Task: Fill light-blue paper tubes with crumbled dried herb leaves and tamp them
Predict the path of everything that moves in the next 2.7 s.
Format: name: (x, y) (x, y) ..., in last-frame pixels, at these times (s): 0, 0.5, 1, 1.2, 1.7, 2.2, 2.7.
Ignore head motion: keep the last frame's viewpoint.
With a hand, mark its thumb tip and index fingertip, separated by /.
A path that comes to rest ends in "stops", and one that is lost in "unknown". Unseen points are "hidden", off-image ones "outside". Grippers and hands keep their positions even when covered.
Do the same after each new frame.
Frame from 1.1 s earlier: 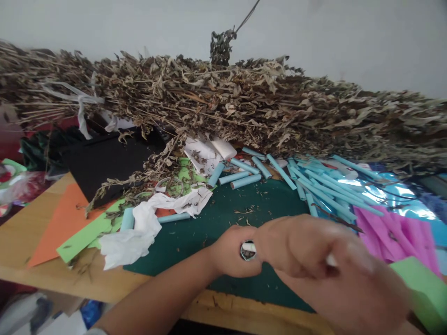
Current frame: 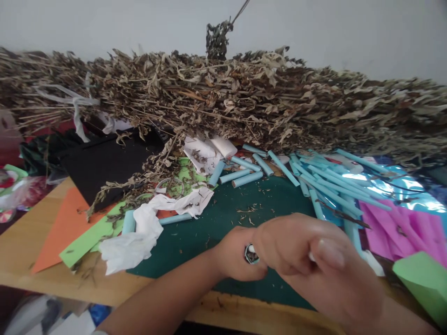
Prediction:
wide light-blue paper tube: hidden hidden (256, 263) (258, 277) (226, 230) (225, 225) (225, 225)
thin white tamping stick: (279, 254) (304, 271) (313, 217) (285, 215) (278, 217) stops

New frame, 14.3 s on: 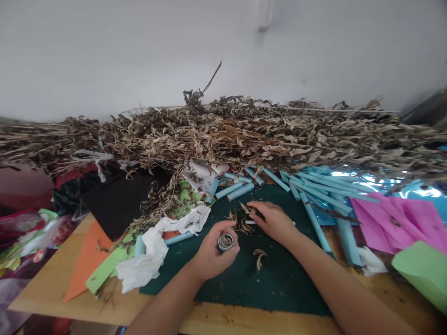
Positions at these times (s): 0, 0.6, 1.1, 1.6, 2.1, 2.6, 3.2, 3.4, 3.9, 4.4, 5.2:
wide light-blue paper tube: (226, 244) (226, 245) (225, 244) (225, 243) (226, 240) (231, 250) (217, 244) (222, 254) (228, 256) (225, 257) (225, 267)
small bunch of dried herb leaves: (244, 222) (242, 222) (241, 223) (243, 224) (239, 228) (241, 237) (228, 233) (232, 238) (230, 234) (237, 228) (236, 233)
left hand: (237, 247)/(234, 224) (230, 237)/(234, 244) (230, 237)/(235, 243) (231, 239)/(236, 245) (241, 241)/(234, 221) (243, 246)/(242, 229) (224, 231)/(222, 231) (232, 238)/(226, 236) (232, 228)/(226, 229) (235, 234)/(234, 226) (236, 232)/(229, 238)
right hand: (253, 214)/(248, 205) (252, 213)/(249, 210) (250, 215)/(248, 211) (248, 216)/(243, 207) (244, 223)/(239, 214) (239, 228)/(245, 227) (235, 240)/(230, 230) (238, 243)/(233, 239) (234, 248)/(230, 230) (246, 227)/(241, 229) (241, 237)/(234, 234)

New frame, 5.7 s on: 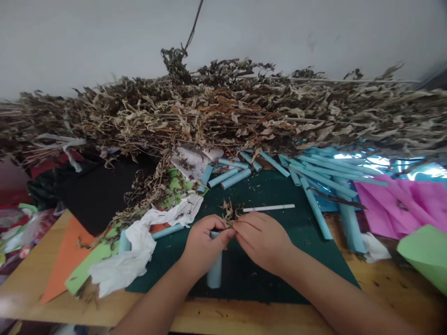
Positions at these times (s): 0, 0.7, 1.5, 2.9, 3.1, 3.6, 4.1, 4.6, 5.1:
wide light-blue paper tube: (215, 262) (206, 277) (211, 269) (220, 272) (217, 269) (211, 267) (212, 265) (211, 265) (212, 272)
small bunch of dried herb leaves: (229, 226) (231, 243) (227, 234) (229, 231) (227, 229) (228, 228) (230, 231) stops
left hand: (233, 231)/(224, 236) (229, 247)/(224, 243) (235, 236)/(225, 247) (234, 233)/(231, 238) (231, 230)/(226, 234) (232, 232)/(225, 237) (231, 234)/(227, 238) (233, 232)/(226, 238) (233, 233)/(231, 243)
right hand: (238, 230)/(233, 234) (235, 248)/(238, 256) (229, 247)/(224, 228) (237, 233)/(229, 231) (234, 236)/(226, 227) (231, 237)/(225, 220) (232, 236)/(229, 226) (235, 233)/(233, 231) (236, 234)/(236, 238)

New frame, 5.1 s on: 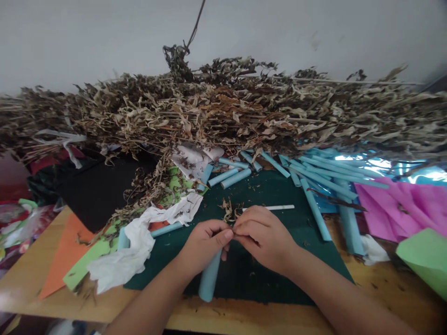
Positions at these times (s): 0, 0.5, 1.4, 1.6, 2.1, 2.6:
wide light-blue paper tube: (211, 271) (212, 268) (196, 224) stops
thin white tamping stick: (270, 207) (270, 207) (268, 203) (290, 194) (291, 214) (267, 223)
small bunch of dried herb leaves: (231, 231) (228, 227) (193, 220) stops
left hand: (233, 232)/(230, 242) (229, 229)/(231, 238) (210, 217)/(202, 211) (208, 216)/(202, 216) stops
right hand: (235, 233)/(235, 237) (234, 231)/(228, 230) (250, 203)/(250, 204) (291, 171)/(284, 181) (304, 187)/(302, 220) (283, 198)/(288, 222)

